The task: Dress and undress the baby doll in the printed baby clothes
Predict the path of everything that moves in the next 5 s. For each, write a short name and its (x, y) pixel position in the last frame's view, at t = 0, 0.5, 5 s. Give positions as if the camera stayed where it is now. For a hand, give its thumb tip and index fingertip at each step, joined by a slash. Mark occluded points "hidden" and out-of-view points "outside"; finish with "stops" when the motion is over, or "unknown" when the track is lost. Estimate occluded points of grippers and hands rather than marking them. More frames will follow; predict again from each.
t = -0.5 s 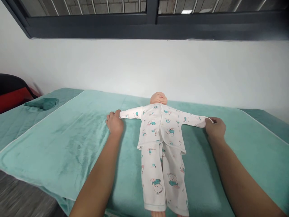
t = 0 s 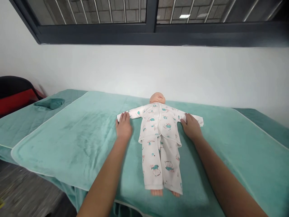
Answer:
white printed baby shirt: (159, 122) (160, 123) (163, 129)
left hand: (127, 123)/(128, 114) (137, 144)/(142, 138) (122, 203)/(134, 198)
right hand: (184, 119)/(186, 114) (179, 140)/(177, 135) unknown

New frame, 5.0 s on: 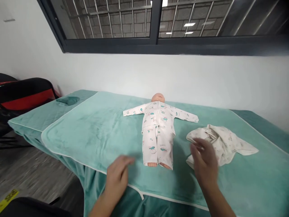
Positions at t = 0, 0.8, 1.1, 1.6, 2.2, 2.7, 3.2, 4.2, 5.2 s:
white printed baby shirt: (158, 118) (155, 113) (156, 113) (156, 113) stops
left hand: (126, 165)/(134, 164) (153, 102)/(158, 101) (153, 103)/(157, 100) (156, 107)/(160, 106) (156, 107)/(160, 106) (156, 107)/(160, 106) (158, 107)/(159, 106) (157, 109)/(159, 110) (158, 112)/(158, 112)

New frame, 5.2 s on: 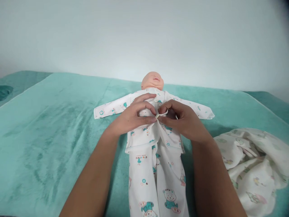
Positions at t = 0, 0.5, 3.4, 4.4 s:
right hand: (161, 119)/(162, 115) (161, 119)/(161, 117) (179, 106)/(175, 100) (178, 105)/(174, 101)

